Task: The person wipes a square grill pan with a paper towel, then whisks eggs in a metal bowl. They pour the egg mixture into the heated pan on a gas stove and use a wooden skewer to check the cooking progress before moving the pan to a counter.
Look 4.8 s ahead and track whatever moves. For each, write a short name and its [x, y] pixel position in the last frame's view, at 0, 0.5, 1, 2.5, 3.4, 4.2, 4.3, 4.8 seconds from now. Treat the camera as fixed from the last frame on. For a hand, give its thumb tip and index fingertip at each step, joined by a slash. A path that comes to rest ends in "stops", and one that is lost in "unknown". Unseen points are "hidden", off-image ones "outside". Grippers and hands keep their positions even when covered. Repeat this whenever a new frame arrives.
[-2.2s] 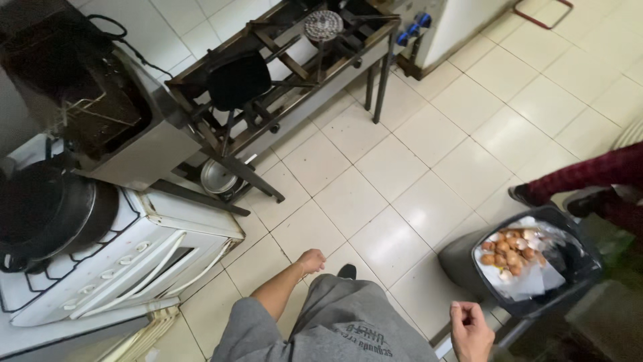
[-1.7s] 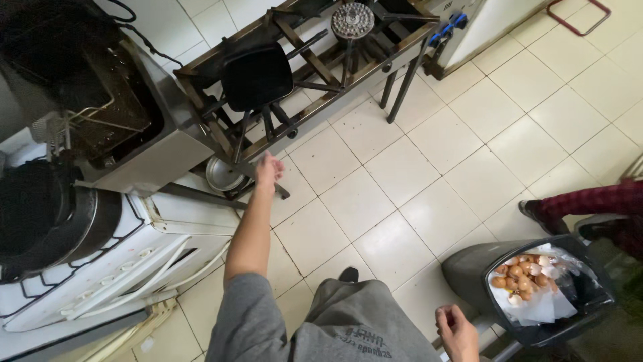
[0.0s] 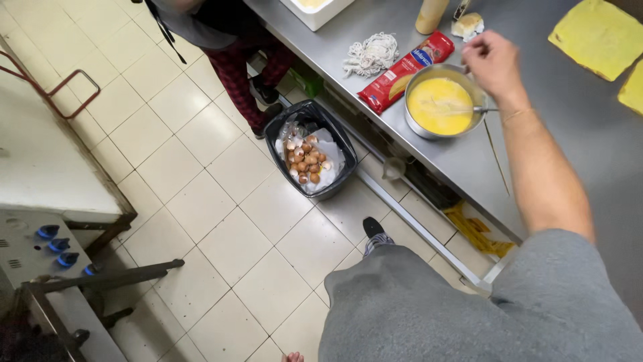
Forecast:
crumpled paper towel: [467, 26] [468, 26] [463, 28] outside outside outside outside outside
right hand: [467, 53]/[462, 54] [452, 40]/[480, 23] [471, 45]/[480, 35] [149, 356]/[142, 361] outside outside outside outside

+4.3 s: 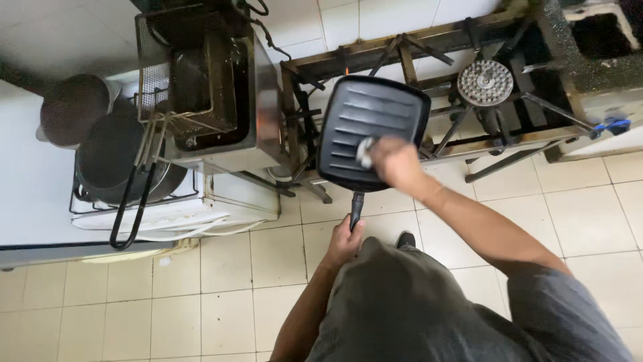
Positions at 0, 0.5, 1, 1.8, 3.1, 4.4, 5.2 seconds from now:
black square grill pan: [373, 133] [384, 136] [373, 133] [361, 129] [351, 125] [364, 101] hidden
crumpled paper towel: [367, 152] [361, 100] [393, 165] [397, 122] [380, 128] [453, 204] outside
left hand: [367, 224]/[363, 234] [368, 224]/[360, 231] [361, 222]/[355, 230] [350, 219]/[343, 227] [350, 213]/[347, 223] [353, 158]/[368, 177] [378, 284]/[361, 274]
right hand: [364, 154]/[373, 162] [362, 111]/[365, 115] [391, 165]/[393, 173] [393, 128]/[389, 128] [377, 131]/[376, 131] [458, 206]/[462, 202] outside

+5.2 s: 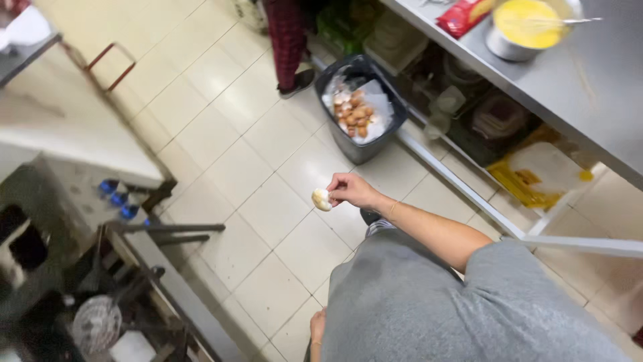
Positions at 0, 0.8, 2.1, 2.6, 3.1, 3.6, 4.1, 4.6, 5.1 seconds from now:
crumpled paper towel: [321, 199] outside outside stops
metal wire whisk: [559, 22] [559, 22] [546, 20] outside outside outside outside outside outside
left hand: [329, 299]/[334, 315] [391, 211]/[395, 222] [466, 42]/[469, 56] [496, 64]/[497, 73] [481, 28]/[482, 50] [481, 47]/[488, 69] [506, 70]/[510, 87] [484, 21]/[480, 42] [481, 36]/[484, 51]
right hand: [323, 200]/[326, 195] outside [558, 45]/[556, 37] outside/[553, 12] outside/[543, 21] outside/[555, 10] outside/[556, 13] [548, 2]/[540, 23] outside/[539, 24]

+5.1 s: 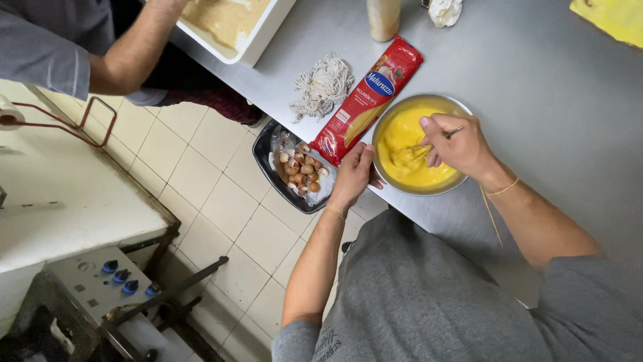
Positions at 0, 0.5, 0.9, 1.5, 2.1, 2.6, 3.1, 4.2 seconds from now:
metal wire whisk: [424, 147] [431, 145] [433, 149] [444, 125] [429, 147] [439, 140] [445, 131] [433, 146]
left hand: [369, 151]/[377, 165] [381, 169]/[389, 184] [402, 194]/[402, 206] [369, 147]/[373, 163] [383, 176]/[393, 189] [372, 163]/[381, 179] [368, 154]/[381, 164] [365, 138]/[374, 157]
right hand: [423, 125]/[425, 148] [432, 124]/[432, 143] [434, 122]/[433, 146] [462, 95]/[444, 124] [424, 128]/[428, 150] [440, 117]/[434, 140] [450, 104]/[440, 128] [434, 123]/[434, 147]

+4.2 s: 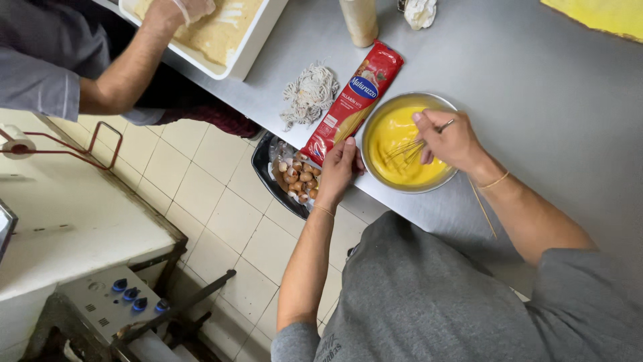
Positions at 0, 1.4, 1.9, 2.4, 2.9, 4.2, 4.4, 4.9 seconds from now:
metal wire whisk: [418, 142] [417, 142] [418, 143] [424, 145] [443, 138] [432, 156] [423, 151] [439, 151]
left hand: [353, 139]/[363, 157] [362, 155]/[367, 165] [369, 170]/[372, 173] [383, 188]/[381, 189] stops
right hand: [416, 119]/[419, 143] [409, 124]/[416, 149] [412, 126]/[418, 148] [423, 124]/[423, 144] [448, 113]/[443, 138] [430, 139]/[433, 161] [415, 138]/[421, 158] [438, 128]/[436, 153]

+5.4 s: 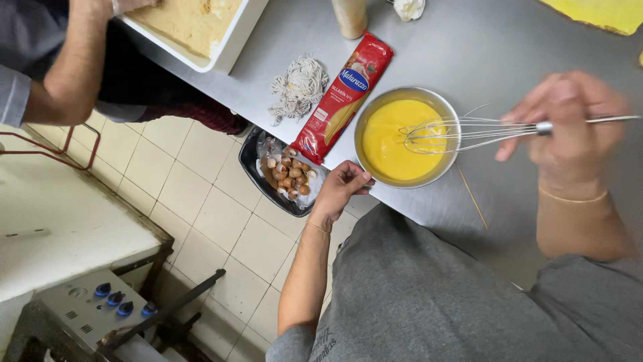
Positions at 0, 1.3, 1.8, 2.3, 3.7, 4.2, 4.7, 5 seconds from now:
metal bowl of beaten eggs: [408, 137] [410, 134] [392, 154] [327, 204] outside outside outside outside
metal wire whisk: [517, 130] [429, 124] [415, 139] [337, 178] outside outside outside outside
left hand: [370, 180]/[364, 182] [409, 190]/[346, 137] [398, 210]/[337, 157] [345, 255]/[281, 228] outside outside outside outside
right hand: [560, 90]/[532, 127] [436, 101]/[427, 98] [425, 115]/[406, 106] [326, 159]/[318, 158] outside outside outside outside

